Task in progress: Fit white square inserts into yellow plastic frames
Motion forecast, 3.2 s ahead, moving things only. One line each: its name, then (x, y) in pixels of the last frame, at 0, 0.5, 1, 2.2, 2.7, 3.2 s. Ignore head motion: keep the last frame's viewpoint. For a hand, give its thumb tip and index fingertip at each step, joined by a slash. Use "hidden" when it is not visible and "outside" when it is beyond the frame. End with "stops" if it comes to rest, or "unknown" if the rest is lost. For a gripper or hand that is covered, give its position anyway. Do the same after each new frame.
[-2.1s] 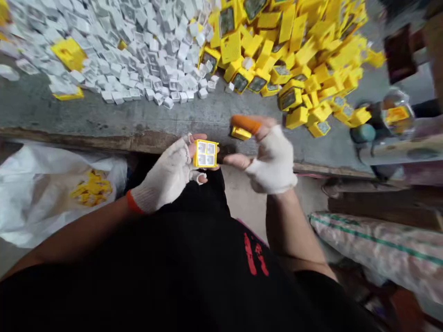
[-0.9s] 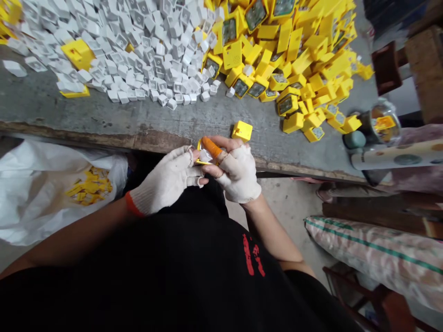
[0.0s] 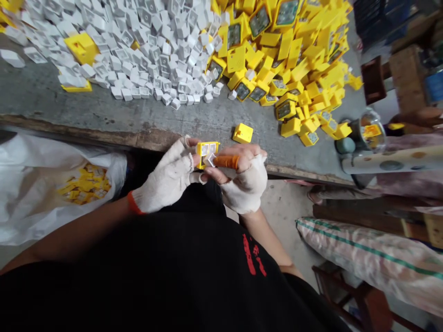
yellow box housing: (243, 134) (243, 134) (222, 147) (202, 161) (152, 164) (111, 167)
white square insert: (209, 160) (198, 155) (204, 155) hidden hidden hidden
left hand: (206, 154)/(197, 145) (202, 150)/(191, 140) (208, 145)/(206, 136) (202, 167)/(201, 150) unknown
right hand: (202, 166)/(203, 161) (241, 137)/(250, 121) (218, 166)/(216, 132) (209, 165)/(208, 153) unknown

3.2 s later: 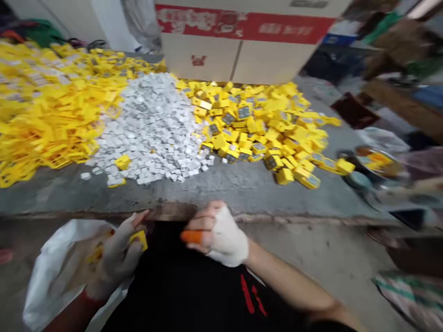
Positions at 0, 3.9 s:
left hand: (144, 233)/(151, 219) (331, 165)/(348, 156)
right hand: (181, 241)/(177, 230) (316, 169)/(336, 157)

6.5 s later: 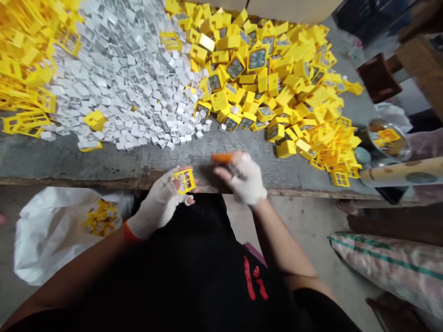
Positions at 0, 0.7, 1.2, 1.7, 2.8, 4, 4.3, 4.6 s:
yellow four-slot frame: (184, 181) (183, 172) (175, 180) (178, 183) (168, 179) (182, 187) (185, 189) (187, 193)
white square insert: hidden (190, 176) (172, 185) (175, 187) (165, 185) (178, 191) (181, 192) (182, 195)
white square insert: hidden hidden hidden (200, 150) (180, 172) (192, 179) (195, 181) (199, 188)
white square insert: hidden hidden hidden hidden hidden (199, 172) (190, 199) (189, 200)
left hand: (186, 177)/(192, 171) (180, 168)/(182, 161) (168, 172)/(175, 171) (170, 174)/(177, 174) (160, 168)/(164, 172) unknown
right hand: (210, 167)/(203, 162) (198, 171)/(192, 170) (205, 143)/(205, 138) (213, 153)/(206, 146) (193, 144)/(192, 136) (198, 178)/(197, 174) (196, 202)/(191, 197) (204, 194)/(194, 189)

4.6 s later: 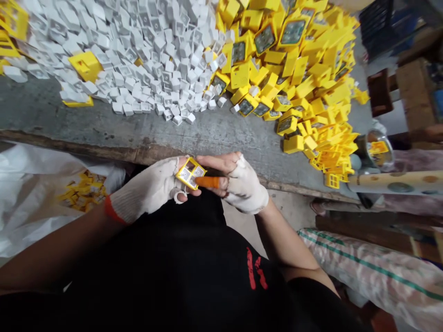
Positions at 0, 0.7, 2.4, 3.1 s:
yellow four-slot frame: (191, 172) (191, 162) hidden (204, 169)
white square insert: (184, 173) (187, 164) hidden hidden
white square insert: (199, 172) (197, 159) hidden hidden
white square insert: (192, 180) (195, 168) hidden hidden
white square insert: (235, 109) (232, 119) hidden hidden
yellow box housing: hidden hidden (246, 148) (218, 171)
left hand: (189, 159)/(192, 166) (184, 151)/(193, 154) unknown
right hand: (211, 175)/(199, 168) (227, 125)/(226, 125) (250, 148)/(244, 142) (214, 186)/(210, 157)

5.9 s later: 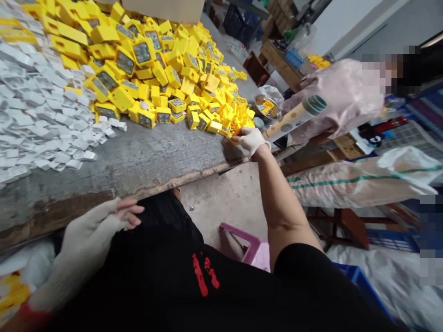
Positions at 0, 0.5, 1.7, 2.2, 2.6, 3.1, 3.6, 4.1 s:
yellow four-slot frame: (234, 138) (109, 201) (88, 191) (99, 210) (112, 223) (104, 215) (107, 219) (102, 219)
white square insert: hidden hidden hidden (132, 168) (106, 219) (96, 213) (101, 217) (94, 216)
white square insert: hidden hidden (128, 181) (128, 181) (128, 181) (135, 192) (122, 205) (108, 222)
right hand: (227, 138)/(232, 139) (96, 224)/(124, 219) (164, 156)/(163, 150) (128, 175)/(128, 171) (125, 210)/(121, 201) (130, 199)/(131, 192) (122, 228)/(117, 220) (128, 179)/(125, 179)

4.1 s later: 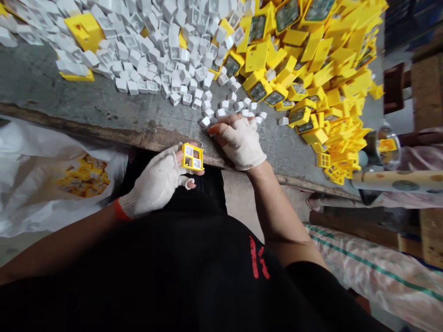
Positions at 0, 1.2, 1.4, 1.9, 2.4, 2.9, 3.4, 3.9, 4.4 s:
yellow four-slot frame: (193, 158) (183, 153) (184, 149) (211, 150) (214, 138) (208, 141) (228, 153) (227, 159) hidden
white square insert: (188, 151) (178, 147) (179, 145) (192, 139) (208, 132) (204, 136) (226, 146) hidden hidden
white square insert: (197, 163) (189, 157) (189, 153) (203, 148) (219, 143) (212, 147) (230, 160) hidden hidden
white square insert: hidden (186, 146) (186, 142) (200, 138) (216, 132) (211, 136) (233, 151) hidden hidden
white square insert: hidden (203, 124) (209, 131) (214, 156) (211, 144) (205, 147) (223, 155) hidden hidden
yellow box housing: hidden hidden hidden hidden hidden hidden (272, 144) (247, 159) (222, 158)
left hand: (188, 148)/(195, 148) (183, 145)/(183, 139) (184, 148)/(183, 135) (204, 166)/(209, 137) (218, 133)/(211, 126) (214, 135)/(206, 130) (234, 144)/(229, 145) (237, 156)/(235, 146) (235, 172)/(232, 152)
right hand: (211, 134)/(206, 132) (204, 128)/(202, 118) (203, 135)/(203, 130) (218, 171)/(209, 159) (244, 124)/(243, 115) (288, 109)/(289, 104) (278, 147)/(279, 128) (238, 178)/(238, 144) (223, 180)/(221, 154)

